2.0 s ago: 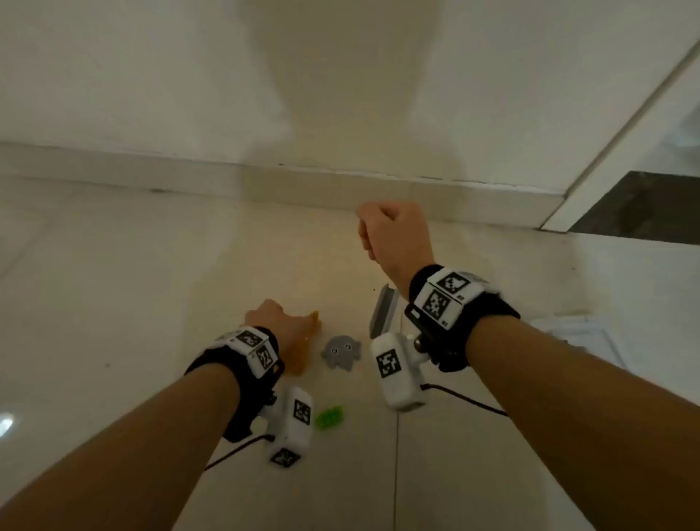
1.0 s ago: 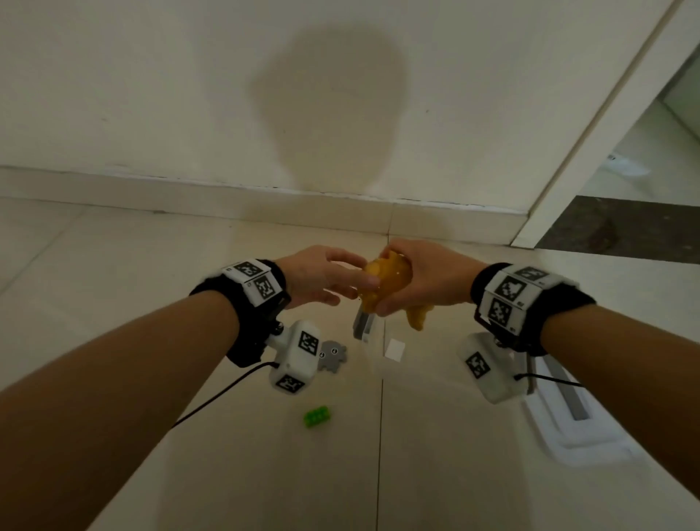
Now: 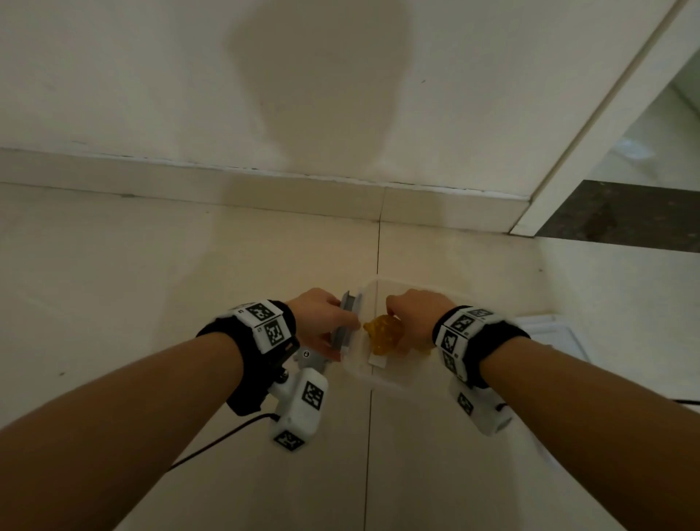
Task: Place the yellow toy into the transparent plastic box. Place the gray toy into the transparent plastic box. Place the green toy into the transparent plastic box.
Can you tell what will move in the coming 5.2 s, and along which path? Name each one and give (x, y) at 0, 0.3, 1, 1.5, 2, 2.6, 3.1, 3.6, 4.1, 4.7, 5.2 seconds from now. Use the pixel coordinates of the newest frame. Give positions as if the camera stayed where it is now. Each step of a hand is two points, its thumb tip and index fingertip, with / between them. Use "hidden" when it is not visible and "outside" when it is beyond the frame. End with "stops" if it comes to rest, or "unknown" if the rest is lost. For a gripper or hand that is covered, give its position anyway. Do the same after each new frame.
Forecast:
flat gray toy with eyes: (311, 358) (311, 358) (313, 314) (315, 274) (404, 310) (418, 384) (411, 387) stops
green toy brick: (299, 423) (299, 423) (299, 423) (299, 423) (299, 423) (299, 423) (299, 423) (298, 427) (319, 305) (395, 352) (380, 379)
left hand: (360, 326)/(351, 325) (326, 307)/(324, 320) (327, 366)/(315, 333) (321, 259)/(309, 264) (378, 258)/(375, 274) (361, 317)/(351, 308) (309, 329)/(308, 336) (314, 429)/(303, 401) (321, 292)/(318, 298) (338, 290)/(326, 295) (362, 321)/(346, 324)
right hand: (394, 352)/(394, 315) (395, 326)/(409, 320) (374, 298)/(394, 311) (351, 268)/(366, 264) (419, 300)/(418, 304) (429, 370)/(427, 372) (423, 342)/(431, 346) (387, 305)/(391, 320) (353, 292)/(354, 279) (402, 356)/(417, 359) (398, 378)/(411, 376)

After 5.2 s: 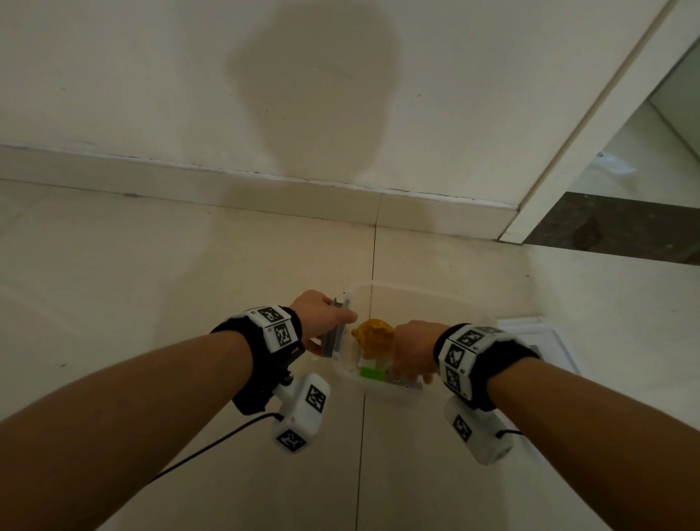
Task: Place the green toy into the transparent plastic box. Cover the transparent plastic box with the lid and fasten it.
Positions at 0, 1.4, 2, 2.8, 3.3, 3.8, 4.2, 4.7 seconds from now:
flat gray toy with eyes: (405, 381) (405, 381) (405, 381) hidden hidden hidden hidden (395, 268)
green toy brick: (374, 373) (358, 374) (358, 374) hidden hidden hidden hidden (358, 267)
white lid with gray handle: (541, 353) (543, 383) (480, 252) (381, 347) (386, 346) (388, 352) (389, 345) (400, 210)
transparent plastic box: (410, 342) (410, 342) (410, 342) (410, 342) (410, 342) (410, 342) (410, 342) (392, 260)
left hand: (358, 317)/(343, 320) (330, 303)/(330, 320) (317, 306)/(319, 321) (304, 305)/(307, 328) (328, 328)/(299, 335) (328, 329)/(301, 336) (324, 317)/(311, 330) (323, 217)/(332, 217)
right hand: (391, 371)/(404, 371) (543, 366)/(547, 367) (463, 246)/(483, 241) (384, 343)/(377, 326) (443, 325)/(475, 314) (450, 341)/(467, 353) (444, 336)/(453, 354) (451, 218)/(445, 230)

